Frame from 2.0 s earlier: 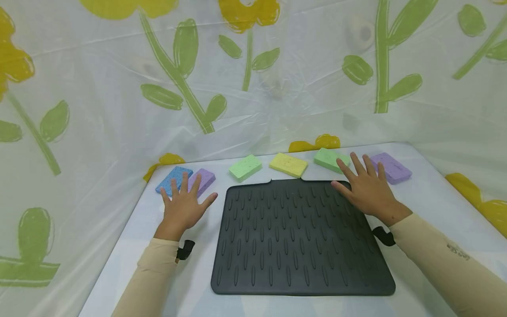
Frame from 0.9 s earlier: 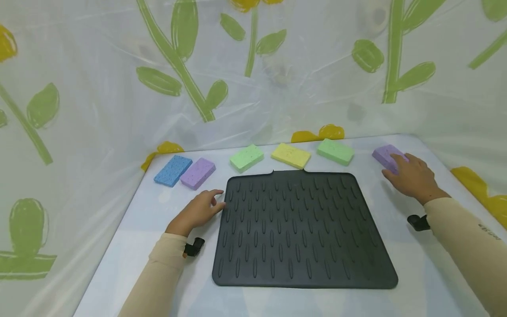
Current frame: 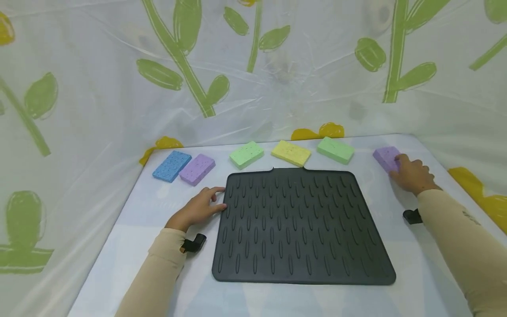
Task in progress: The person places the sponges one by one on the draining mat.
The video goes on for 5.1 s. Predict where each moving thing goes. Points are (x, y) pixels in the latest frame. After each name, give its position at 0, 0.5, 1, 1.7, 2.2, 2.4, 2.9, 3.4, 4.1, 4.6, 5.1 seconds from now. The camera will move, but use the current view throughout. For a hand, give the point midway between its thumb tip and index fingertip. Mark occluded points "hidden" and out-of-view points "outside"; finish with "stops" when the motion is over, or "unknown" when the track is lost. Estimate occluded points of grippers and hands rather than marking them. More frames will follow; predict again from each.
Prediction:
purple sponge: (392, 161) (390, 158) (373, 159) (323, 165) (292, 174) (285, 174) (269, 178) (256, 181) (251, 184) stops
right hand: (398, 165) (396, 161) (378, 164) (329, 173) (299, 182) (292, 182) (275, 184) (261, 185) (256, 187) stops

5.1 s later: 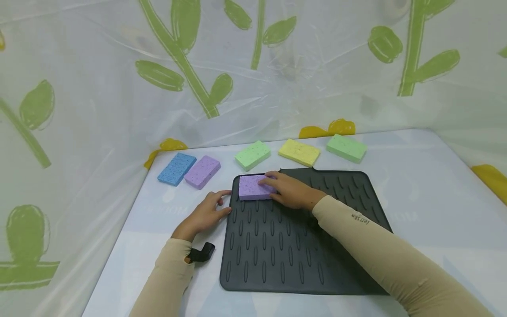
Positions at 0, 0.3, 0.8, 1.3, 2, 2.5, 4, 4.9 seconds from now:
yellow sponge: (299, 152) (299, 152) (299, 152) (299, 152) (298, 153) (298, 153) (304, 160) (304, 183)
right hand: (262, 191) (262, 191) (265, 182) (289, 165) (303, 160) (304, 160) (314, 169) (316, 189)

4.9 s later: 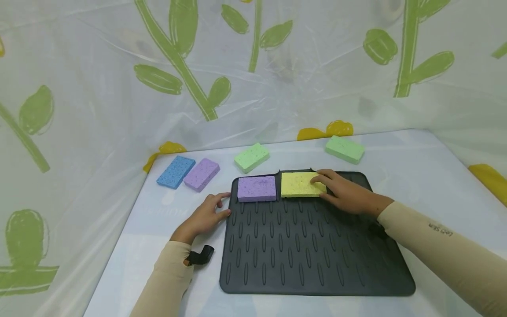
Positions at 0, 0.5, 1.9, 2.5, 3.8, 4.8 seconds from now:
right hand: (314, 189) (312, 193) (330, 172) (347, 159) (352, 160) (357, 164)

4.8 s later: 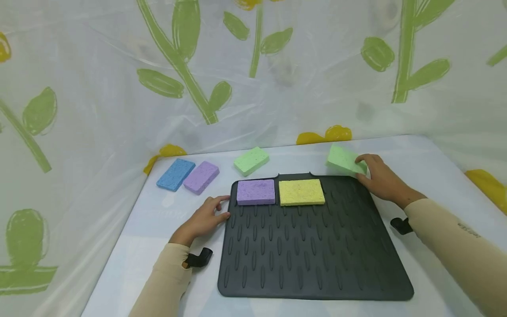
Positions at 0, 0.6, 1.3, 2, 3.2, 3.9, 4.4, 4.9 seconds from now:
green sponge: (347, 161) (346, 180) (343, 187) stops
left hand: (228, 205) (227, 205) (228, 205) (228, 206) (227, 203) (208, 174) stops
right hand: (355, 168) (357, 184) (355, 190) (371, 180) (373, 206) stops

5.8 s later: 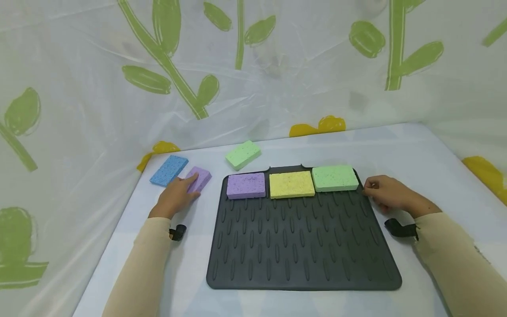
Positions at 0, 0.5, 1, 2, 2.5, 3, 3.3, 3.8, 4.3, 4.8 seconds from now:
purple sponge: (195, 181) (196, 187) (212, 193) (269, 199) (292, 205) (313, 208) (328, 211) (341, 214) (353, 217) (352, 215)
left hand: (196, 184) (194, 190) (211, 199) (269, 207) (291, 212) (311, 216) (327, 220) (341, 222) (353, 224) (352, 223)

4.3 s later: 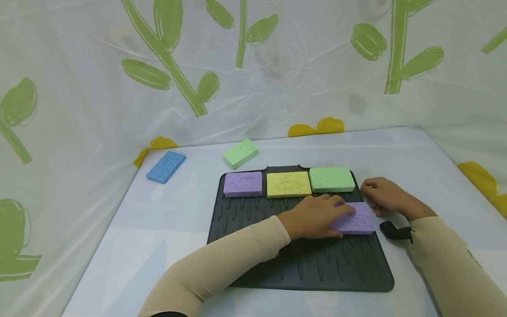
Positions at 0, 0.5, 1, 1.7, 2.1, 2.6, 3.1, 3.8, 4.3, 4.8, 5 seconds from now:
green sponge: (241, 153) (241, 153) (241, 153) (241, 153) (241, 153) (241, 153) (242, 152) (240, 154) (235, 157) (229, 153) (231, 151)
left hand: (348, 225) (347, 224) (344, 220) (305, 177) (277, 162) (249, 155) (239, 159) (234, 162) (228, 163) (222, 160) (223, 158)

